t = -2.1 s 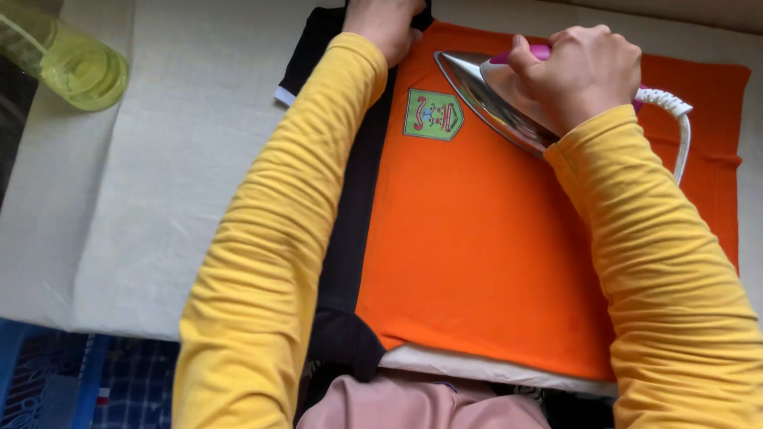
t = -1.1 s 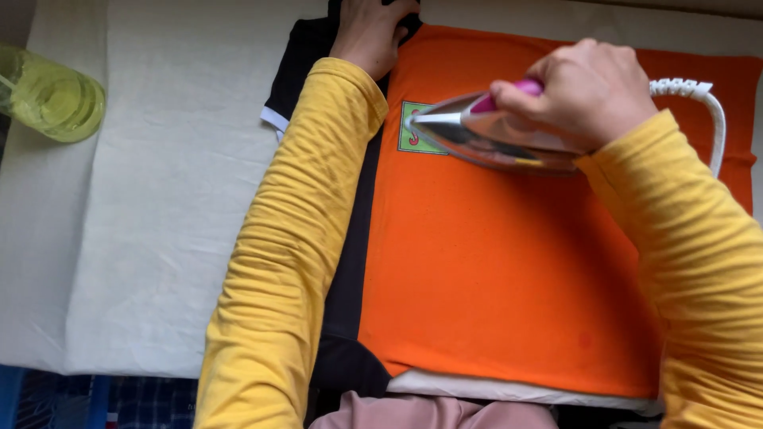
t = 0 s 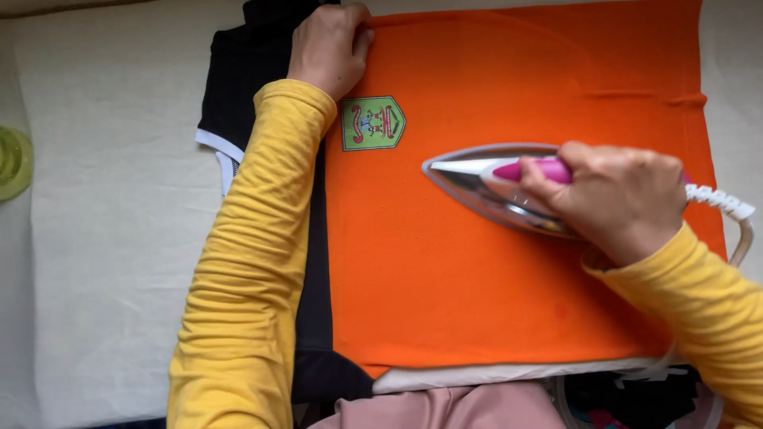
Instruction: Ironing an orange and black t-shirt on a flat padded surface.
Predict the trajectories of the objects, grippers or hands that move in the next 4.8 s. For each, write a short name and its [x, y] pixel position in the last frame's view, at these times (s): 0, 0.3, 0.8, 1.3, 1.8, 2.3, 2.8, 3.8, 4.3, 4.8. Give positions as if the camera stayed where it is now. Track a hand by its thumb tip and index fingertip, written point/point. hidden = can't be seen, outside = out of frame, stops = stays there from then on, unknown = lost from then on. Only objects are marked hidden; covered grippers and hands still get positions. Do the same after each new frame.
pink and white iron: [542, 187] [627, 56] [596, 195] [664, 65] [639, 90] [628, 142] [673, 342] [580, 241] [543, 219] [520, 117]
left hand: [367, 33]/[362, 29] [380, 40]/[363, 28] [416, 81]/[384, 39] [439, 150]/[421, 83] [435, 156]/[419, 86] [436, 160]/[420, 94] [425, 230]/[415, 162] [415, 350]/[406, 274] [375, 362]/[341, 265] [377, 365]/[338, 267]
right hand: [522, 159]/[579, 175] [648, 2]/[683, 7] [573, 170]/[635, 184] [684, 20]/[711, 46] [650, 43]/[686, 65] [624, 126]/[651, 141] [627, 366]/[681, 365] [549, 249]/[611, 241] [509, 206]/[586, 214] [496, 128]/[541, 121]

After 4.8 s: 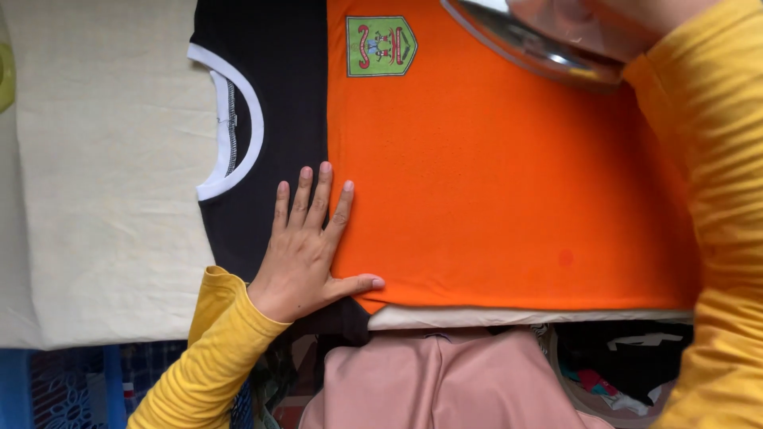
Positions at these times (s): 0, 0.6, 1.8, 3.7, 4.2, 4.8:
pink and white iron: [560, 33] [488, 224] [363, 224] hidden hidden hidden
left hand: [382, 287]/[351, 184] [310, 250]/[251, 169] [170, 265]/[122, 225] [405, 186]/[406, 122] [402, 187]/[404, 127] [301, 207]/[284, 149]
right hand: [533, 43]/[584, 40] [447, 236]/[517, 241] [327, 246]/[397, 234] unknown

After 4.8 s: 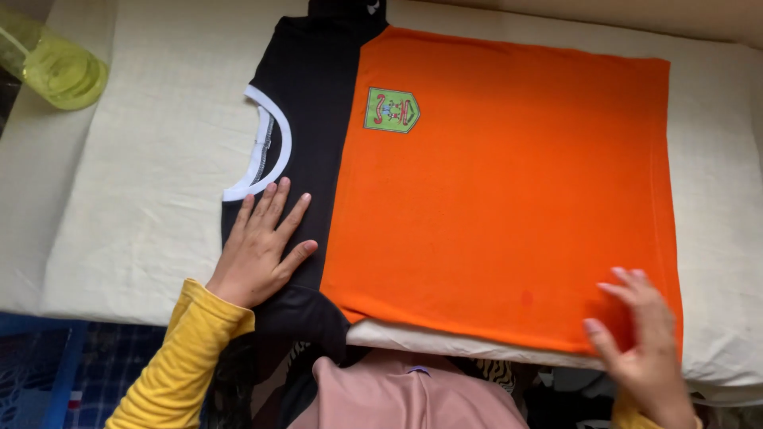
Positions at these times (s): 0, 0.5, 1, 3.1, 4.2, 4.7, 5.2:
orange and black t-shirt: [459, 185] [459, 185] [456, 188] [466, 107] [461, 94] [457, 90] [491, 20]
left hand: [312, 243]/[308, 194] [200, 240]/[210, 192] [227, 246]/[253, 208] outside [239, 170]/[223, 170] [243, 154]/[233, 152] outside
right hand: [595, 325]/[609, 286] [612, 339]/[605, 280] [663, 309]/[659, 288] [685, 10]/[657, 24] [629, 204]/[644, 189] [615, 221]/[634, 232] [707, 8]/[731, 7]

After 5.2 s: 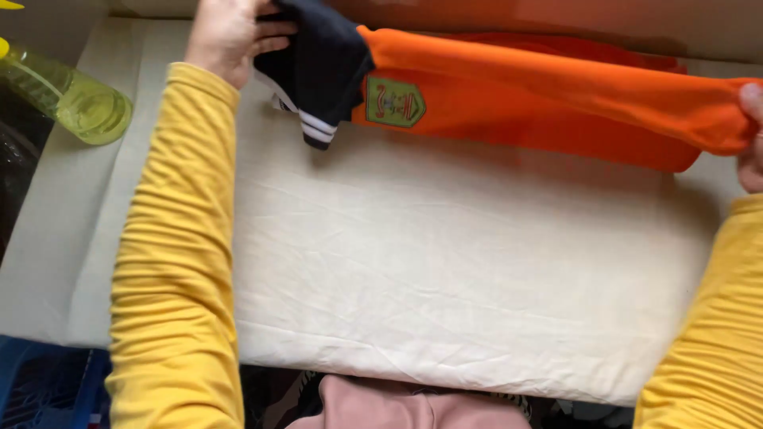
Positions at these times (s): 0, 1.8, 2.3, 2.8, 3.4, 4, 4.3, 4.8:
orange and black t-shirt: [507, 95] [472, 169] [465, 232] [468, 233] [458, 214] [464, 205] [459, 214] [466, 213]
left hand: outside [271, 290]/[260, 280] [267, 390]/[258, 389] [276, 298]/[258, 286] [312, 131]/[288, 136] outside [273, 5]/outside [281, 99]/[259, 102]
right hand: [725, 86]/[750, 85] [679, 289]/[681, 289] unknown

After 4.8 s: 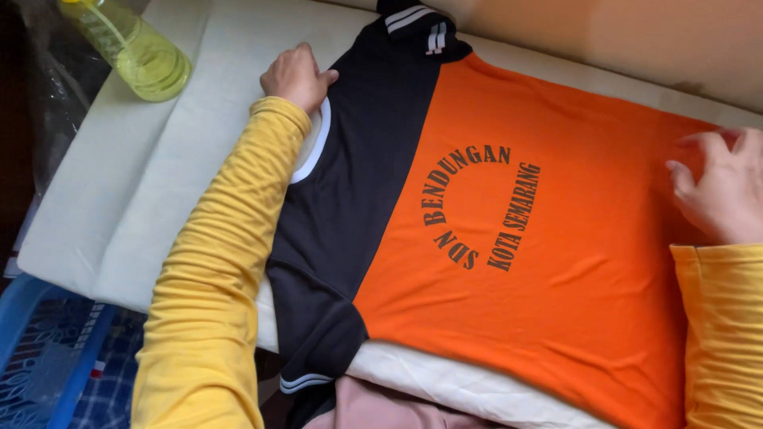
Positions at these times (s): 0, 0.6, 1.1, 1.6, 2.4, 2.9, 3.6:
orange and black t-shirt: [507, 220] [507, 286] [506, 298] [506, 294] [500, 277] [516, 255] [516, 255]
left hand: [335, 74]/[312, 74] [273, 293]/[236, 304] [264, 347]/[248, 316] [256, 363]/[239, 347] [265, 243]/[247, 239] [335, 145]/[319, 141] [488, 119]/[486, 84]
right hand: [673, 165]/[685, 144] outside outside outside outside outside/[713, 409] [624, 141]/[632, 110]

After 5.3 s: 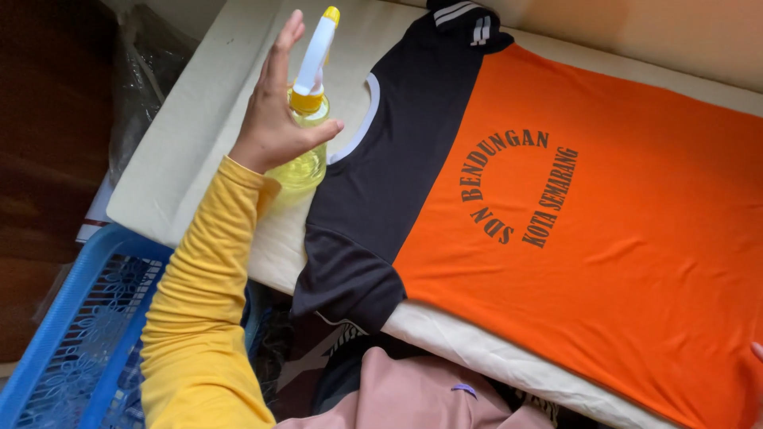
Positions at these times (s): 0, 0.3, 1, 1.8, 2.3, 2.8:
yellow spray bottle: [303, 137] [290, 188] [325, 164] [624, 215] [492, 232] [268, 198]
left hand: [336, 122]/[308, 25] [324, 183]/[341, 123] [376, 155]/[381, 124] [697, 251]/[724, 220] [548, 277]/[570, 245] [315, 211]/[335, 178]

